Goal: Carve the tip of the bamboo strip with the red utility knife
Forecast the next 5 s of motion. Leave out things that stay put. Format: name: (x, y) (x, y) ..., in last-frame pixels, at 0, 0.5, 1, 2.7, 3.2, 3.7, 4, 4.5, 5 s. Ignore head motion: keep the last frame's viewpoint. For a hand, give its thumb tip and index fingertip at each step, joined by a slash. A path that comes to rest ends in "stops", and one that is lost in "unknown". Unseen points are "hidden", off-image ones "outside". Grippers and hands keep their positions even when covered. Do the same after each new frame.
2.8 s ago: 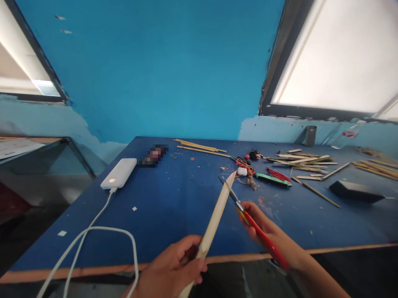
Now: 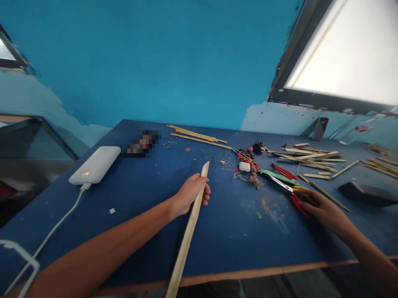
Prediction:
wide pointed bamboo strip: (190, 229) (180, 225) (181, 226) (182, 224) (181, 225) (181, 224) (179, 228) (176, 231) (175, 226)
scissors with red and yellow handles: (295, 193) (294, 183) (289, 187) (284, 189) stops
red utility knife: (245, 156) (245, 156) (245, 156) hidden hidden (255, 155) (231, 169) (213, 189) (209, 204)
small white earbud case: (244, 166) (244, 166) (244, 166) hidden (231, 157) stops
left hand: (209, 180)/(209, 181) (206, 178)/(206, 179) (206, 179)/(206, 179) (204, 181)/(206, 182) (204, 181)/(206, 183) (203, 176)/(206, 180) (201, 178)/(204, 180) (204, 190)/(203, 185) (201, 183)/(200, 183)
right hand: (299, 201)/(295, 192) (296, 191)/(295, 189) (292, 180)/(292, 178) unknown

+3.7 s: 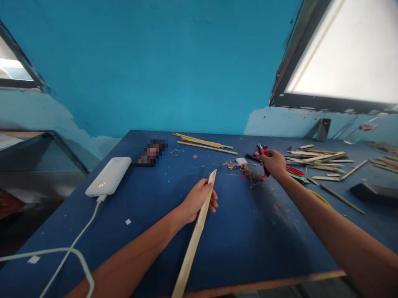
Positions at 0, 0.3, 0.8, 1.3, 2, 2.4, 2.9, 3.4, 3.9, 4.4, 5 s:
wide pointed bamboo strip: (197, 232) (196, 236) (195, 239) (193, 234) (194, 238) (194, 241) (193, 243) (193, 245) stops
red utility knife: (264, 159) (242, 175) (229, 194) (225, 209) (225, 194) (222, 199) (222, 200) (220, 201) (222, 199) (222, 194) (228, 185)
left hand: (216, 182)/(218, 186) (214, 185)/(216, 187) (219, 196)/(216, 192) (215, 190)/(214, 189) (216, 192)/(215, 191) (219, 194)/(217, 194) (216, 193)/(214, 193) (217, 194)/(215, 195) (219, 195)/(217, 197) (217, 194)/(214, 194) (212, 194)/(211, 191)
right hand: (259, 156)/(261, 152) (237, 177)/(236, 172) (224, 201)/(220, 192) (228, 200)/(223, 195) (230, 206)/(223, 197) (230, 212)/(220, 202) (236, 216)/(224, 205) (231, 208)/(230, 215) (229, 200)/(234, 213) (233, 197)/(233, 202) (245, 182)/(242, 196)

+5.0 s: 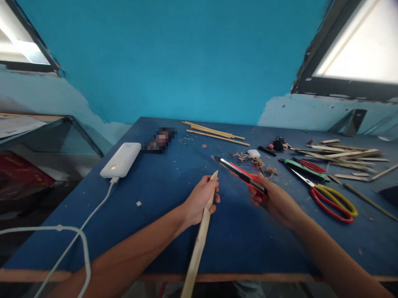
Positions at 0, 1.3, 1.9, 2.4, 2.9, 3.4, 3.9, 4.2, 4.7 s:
wide pointed bamboo strip: (201, 233) (175, 236) (199, 231) (205, 192) (201, 176) (205, 195) (200, 207) (200, 208) (200, 211)
red utility knife: (241, 175) (253, 197) (238, 186) (247, 182) (248, 178) (240, 190) (232, 190) (228, 190) (229, 193)
left hand: (221, 184)/(220, 181) (208, 184)/(213, 183) (214, 183)/(219, 187) (216, 182)/(212, 186) (209, 171)/(208, 181) (210, 177)/(211, 184) (211, 186)/(214, 186) (210, 190)/(213, 192) (218, 191)/(214, 192)
right hand: (258, 174)/(253, 188) (246, 194)/(237, 187) (231, 193)/(232, 194) (237, 179)/(241, 188) (240, 178)/(240, 186) (233, 194)/(238, 198) (227, 193)/(229, 197) (222, 193)/(227, 198) (221, 196)/(229, 202)

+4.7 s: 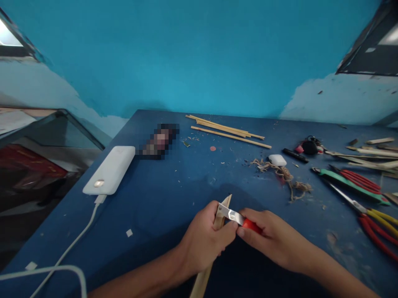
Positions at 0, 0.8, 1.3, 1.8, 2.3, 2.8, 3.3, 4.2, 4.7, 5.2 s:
wide pointed bamboo strip: (209, 255) (211, 256) (211, 257) (211, 257) (223, 268) (224, 266) (218, 261) (211, 255) (211, 264) (212, 269)
red utility knife: (248, 224) (246, 220) (247, 216) (250, 226) (264, 220) (266, 222) (273, 216) (273, 222) (266, 219) (262, 219)
thin bamboo sliver: hidden hidden hidden hidden hidden (241, 233) (242, 231) (236, 220) (236, 222) (237, 226)
left hand: (233, 224)/(227, 223) (232, 217)/(228, 219) (232, 213)/(226, 220) (231, 218)/(229, 219) (249, 236)/(247, 240) (240, 214)/(238, 239) (231, 206)/(231, 227) (219, 191)/(221, 211) (229, 199)/(225, 221) (235, 205)/(231, 227)
right hand: (237, 230)/(248, 238) (235, 223)/(243, 232) (237, 217)/(245, 227) (238, 230)/(247, 240) (245, 213)/(243, 210) (245, 212)/(246, 208) (255, 217)/(257, 208) (250, 214)/(260, 213) (244, 209)/(250, 209) (243, 207)/(246, 205)

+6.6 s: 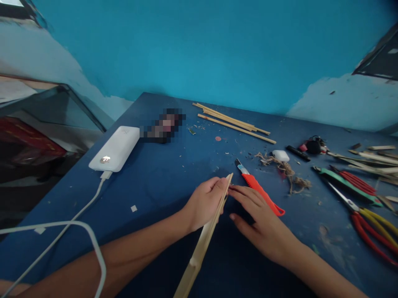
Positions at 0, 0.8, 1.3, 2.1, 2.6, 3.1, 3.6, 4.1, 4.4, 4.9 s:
wide pointed bamboo strip: (204, 238) (207, 241) (185, 223) (189, 224) (197, 240) (197, 241) (182, 249) (190, 251) (175, 247) (186, 238)
thin bamboo sliver: hidden (227, 220) (213, 220) (211, 252) (226, 242) (213, 246) (194, 256) (199, 265) (220, 290) (265, 223)
left hand: (225, 177)/(227, 194) (236, 187)/(227, 206) (200, 148)/(203, 164) (203, 151)/(205, 166) (230, 184)/(224, 203) (223, 179)/(223, 196) (222, 187)/(214, 188) (219, 182)/(216, 176) (217, 179)/(215, 176) (211, 179)/(212, 187)
right hand: (235, 216)/(225, 193) (234, 220)/(229, 228) (240, 232)/(235, 240) (239, 277)/outside (254, 200)/(251, 189) (226, 240)/(222, 233) (197, 265)/(209, 282) (199, 283)/outside outside (280, 185)/(274, 176)

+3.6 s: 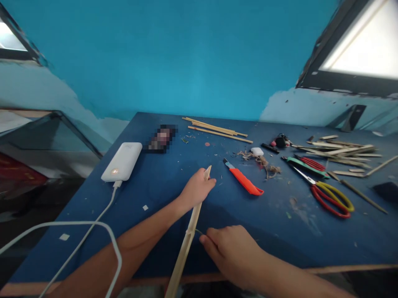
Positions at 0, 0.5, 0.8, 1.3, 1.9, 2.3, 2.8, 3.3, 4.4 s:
wide pointed bamboo strip: (190, 232) (197, 238) (184, 236) (192, 223) (196, 222) (198, 219) (201, 217) (209, 218) (203, 220)
red utility knife: (243, 179) (243, 179) (243, 179) (243, 179) (240, 172) (237, 176) (235, 189) (242, 178) (243, 178)
thin bamboo sliver: (200, 233) (204, 242) (222, 255) (249, 200) (269, 158) stops
left hand: (215, 180)/(209, 182) (213, 178)/(210, 174) (211, 175)/(209, 174) (206, 174)/(208, 181) (212, 179)/(213, 185) (218, 180)/(218, 186) (215, 188)/(217, 190) (228, 194)/(229, 197) (223, 181)/(224, 196)
right hand: (203, 237)/(214, 251) (207, 252)/(214, 272) (228, 268)/(237, 290) (257, 172)/(253, 167) (241, 180)/(234, 174) (231, 178)/(237, 185) (231, 194)/(237, 198) (230, 183)/(230, 183) (231, 181)/(233, 184)

